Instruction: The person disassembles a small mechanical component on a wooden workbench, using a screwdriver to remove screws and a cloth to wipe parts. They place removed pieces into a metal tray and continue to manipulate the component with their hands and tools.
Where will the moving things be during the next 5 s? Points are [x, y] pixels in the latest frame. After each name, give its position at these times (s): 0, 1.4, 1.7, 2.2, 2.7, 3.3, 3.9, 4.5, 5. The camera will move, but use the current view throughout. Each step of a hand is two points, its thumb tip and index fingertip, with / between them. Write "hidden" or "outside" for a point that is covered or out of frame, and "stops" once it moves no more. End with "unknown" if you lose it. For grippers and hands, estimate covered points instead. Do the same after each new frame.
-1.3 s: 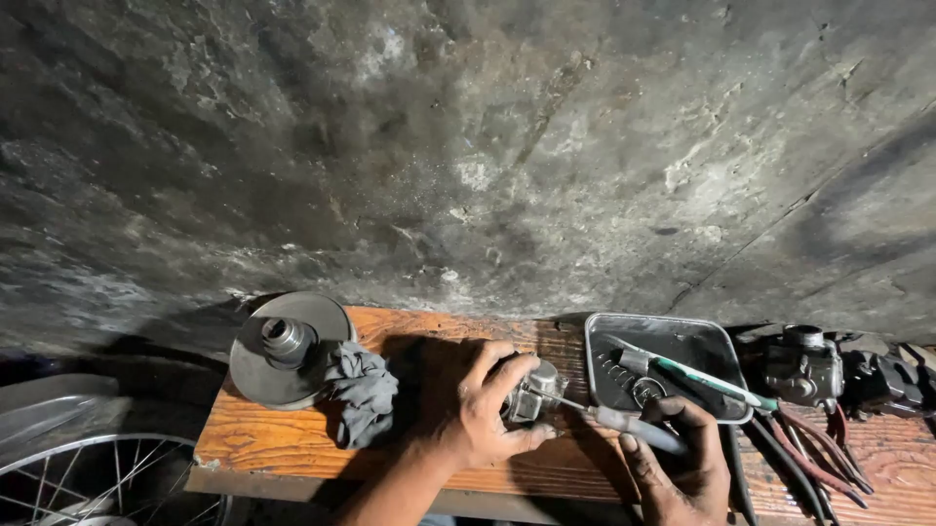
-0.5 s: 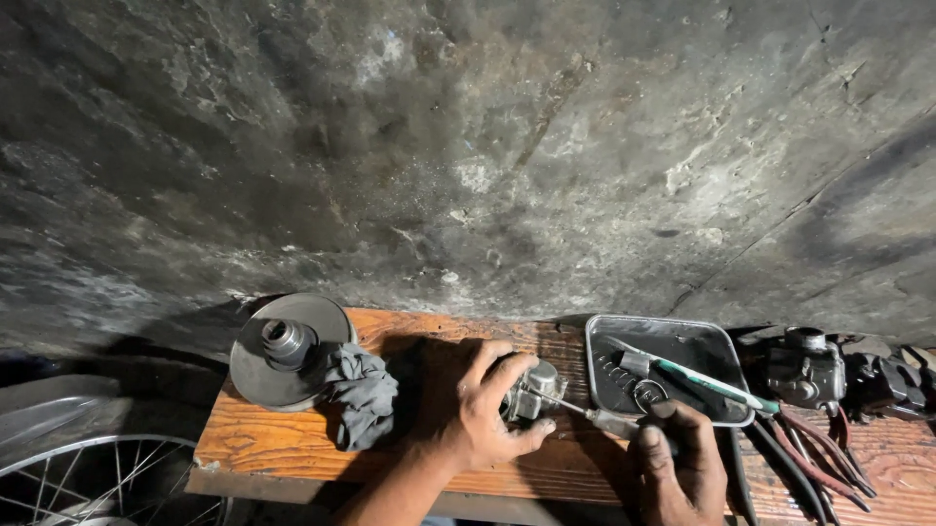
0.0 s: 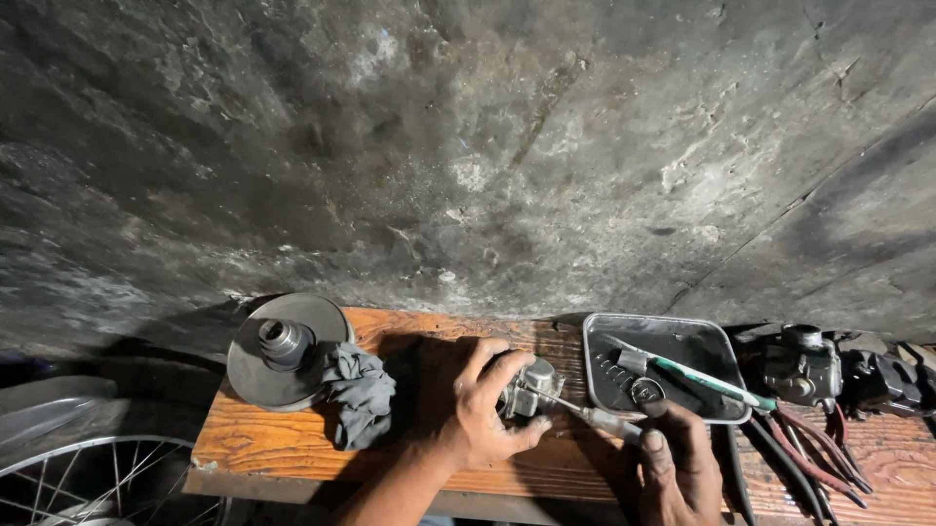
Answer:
right hand: [652, 431]/[643, 414] [584, 450]/[589, 420] [541, 411]/[544, 390] [539, 408]/[544, 398] [543, 411]/[539, 387] [539, 403]/[536, 381] [541, 411]/[531, 391] [545, 410]/[549, 396] [539, 409]/[544, 402]

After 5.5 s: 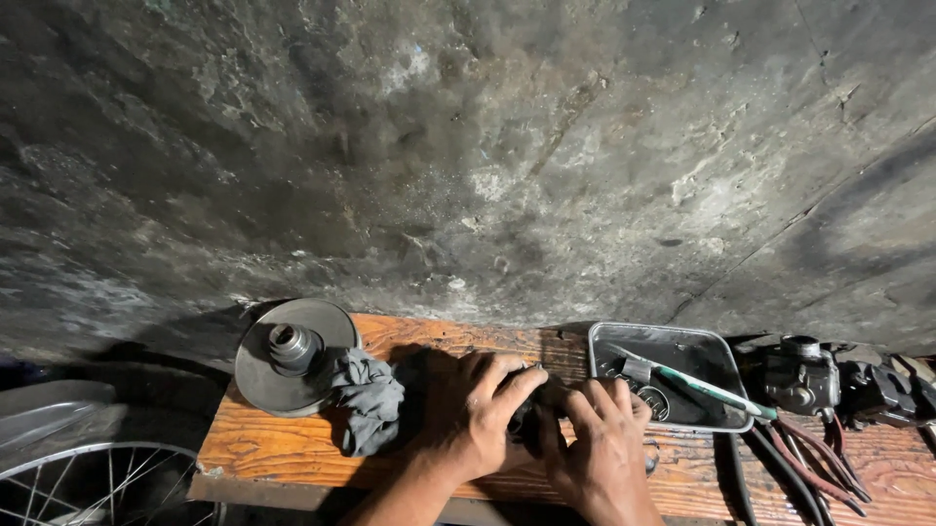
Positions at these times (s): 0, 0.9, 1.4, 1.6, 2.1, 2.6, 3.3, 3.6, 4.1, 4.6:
metal carburetor float bowl: hidden hidden hidden [544, 405] [553, 399] [548, 400] [548, 404] [554, 403] [593, 405] [691, 387]
left hand: [547, 430]/[544, 373] [560, 441]/[546, 374] [506, 399]/[543, 373] [564, 449]/[544, 375] [566, 447]/[544, 375] [539, 444]/[545, 375] [538, 429]/[543, 374] [541, 435]/[543, 372] [540, 430]/[535, 366] [534, 422]/[533, 362]
right hand: [545, 421]/[555, 410] [550, 416]/[555, 411] [560, 430]/[572, 423] [582, 433]/[593, 422] [656, 406]/[673, 414] [595, 437]/[612, 367] [538, 433]/[556, 371] [552, 436]/[557, 379] [577, 431]/[595, 377] [674, 407]/[691, 358]

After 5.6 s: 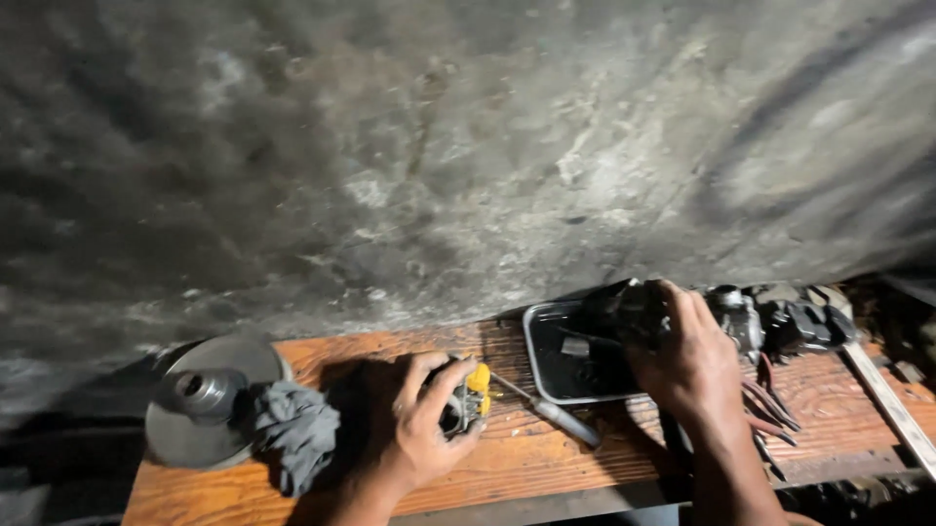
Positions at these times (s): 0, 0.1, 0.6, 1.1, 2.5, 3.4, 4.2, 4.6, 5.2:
metal carburetor float bowl: [638, 310] [640, 311] [621, 315] [624, 314] [626, 345] stops
green and white toothbrush: [621, 357] [621, 357] [621, 357] [621, 357] [707, 366] [692, 382] [693, 360] [673, 365] [678, 375]
right hand: [629, 347]/[654, 285] [628, 337]/[652, 288] [636, 354]/[620, 292] [653, 369]/[655, 300] [774, 396]/[775, 378] [766, 404]/[775, 394] [749, 386]/[757, 381] [712, 391]/[722, 380] [744, 439]/[772, 412]

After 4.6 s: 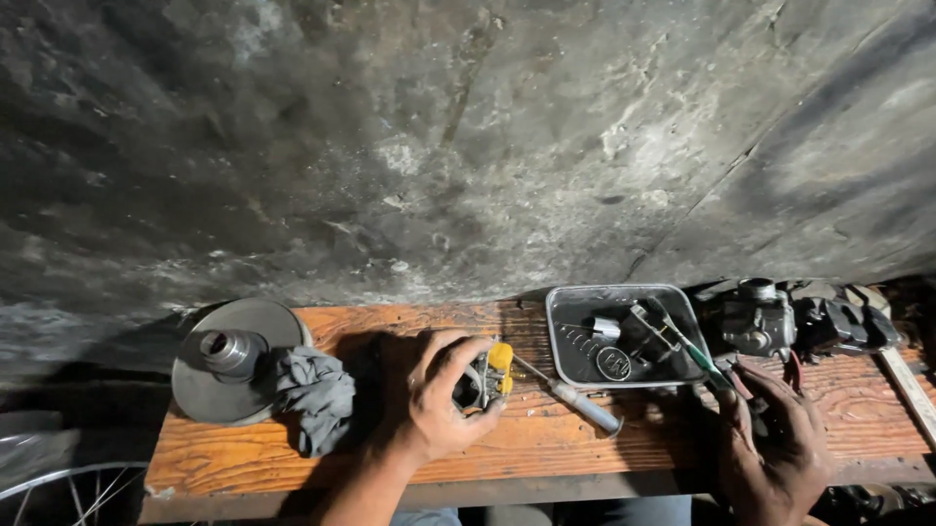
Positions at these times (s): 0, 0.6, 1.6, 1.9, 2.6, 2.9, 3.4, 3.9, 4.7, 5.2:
carburetor body with yellow floats: [483, 377] [481, 375] [464, 350] [468, 352] [465, 349] [466, 351] [474, 359] [484, 360] [495, 367] [494, 368]
left hand: [502, 394]/[487, 342] [500, 407]/[484, 344] [484, 371]/[455, 322] [489, 379]/[462, 329] [485, 374]/[451, 320] [485, 377]/[452, 324] [495, 386]/[469, 334] [493, 395]/[466, 342] [498, 395]/[478, 356] [480, 398]/[485, 364]
right hand: [737, 384]/[749, 373] [767, 434]/[801, 409] [578, 439]/[600, 398] [581, 449]/[600, 401] [582, 446]/[601, 401] stops

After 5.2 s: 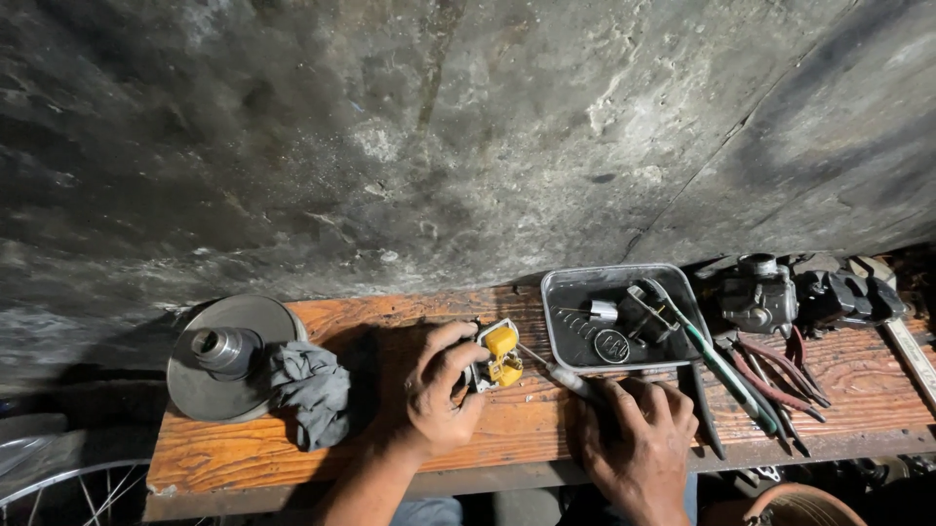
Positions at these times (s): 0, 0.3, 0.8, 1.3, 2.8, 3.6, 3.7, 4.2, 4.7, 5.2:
carburetor body with yellow floats: [490, 357] [499, 359] [502, 368] [501, 371] [498, 371] [505, 366] [507, 366] stops
thin metal rod: hidden hidden hidden hidden hidden [661, 418] [663, 422] [677, 419] [634, 381] [593, 344]
left hand: [477, 387]/[480, 353] [488, 378]/[503, 366] [486, 389]/[510, 385] [491, 395]/[500, 370] [492, 395]/[498, 364] [499, 393]/[501, 352] [504, 396]/[503, 354] [512, 392]/[509, 355] [502, 403]/[513, 352] [497, 403]/[515, 360]
right hand: [585, 426]/[604, 383] [596, 418]/[608, 391] [555, 398]/[573, 417] [607, 428]/[620, 394] [656, 398]/[661, 386] [701, 446]/[714, 441] [704, 450]/[713, 443] [722, 432]/[735, 442] [654, 378]/[679, 377] [638, 378]/[636, 362]

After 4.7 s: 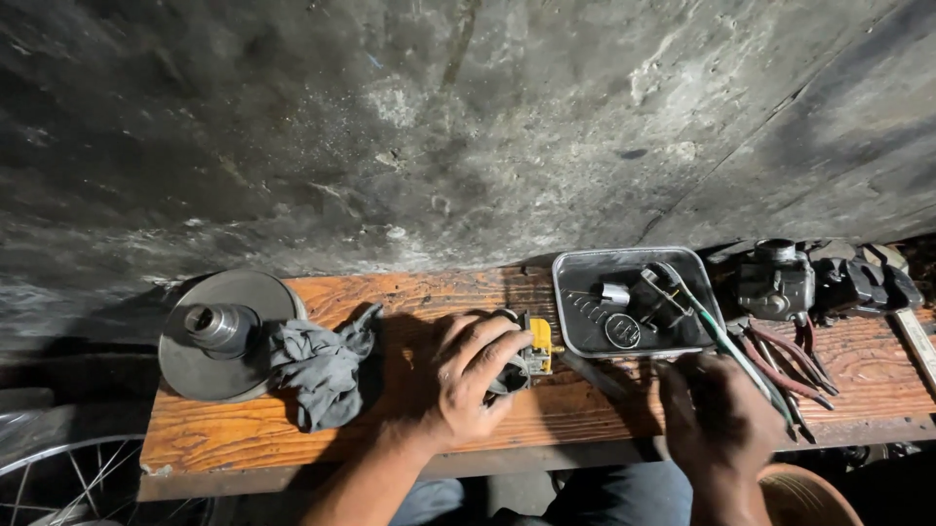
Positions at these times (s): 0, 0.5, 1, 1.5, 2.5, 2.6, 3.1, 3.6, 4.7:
thin metal rod: [649, 367] [608, 329] [568, 291] [569, 286] [565, 280] [565, 280] [574, 272] [577, 275] [569, 293]
left hand: [510, 387]/[525, 336] [506, 387]/[528, 344] [509, 394]/[526, 341] [510, 386]/[524, 334] [546, 396]/[534, 328] [546, 381]/[533, 326] [543, 363]/[542, 315] [545, 382]/[541, 316] [552, 380]/[538, 323]
right hand: [664, 364]/[691, 363] [654, 364]/[651, 348] [564, 303]/[559, 295] [564, 298]/[557, 298] [556, 303]/[555, 300] [555, 304]/[556, 301] [562, 291]/[569, 294] [563, 291]/[573, 299] [552, 310]/[577, 316]

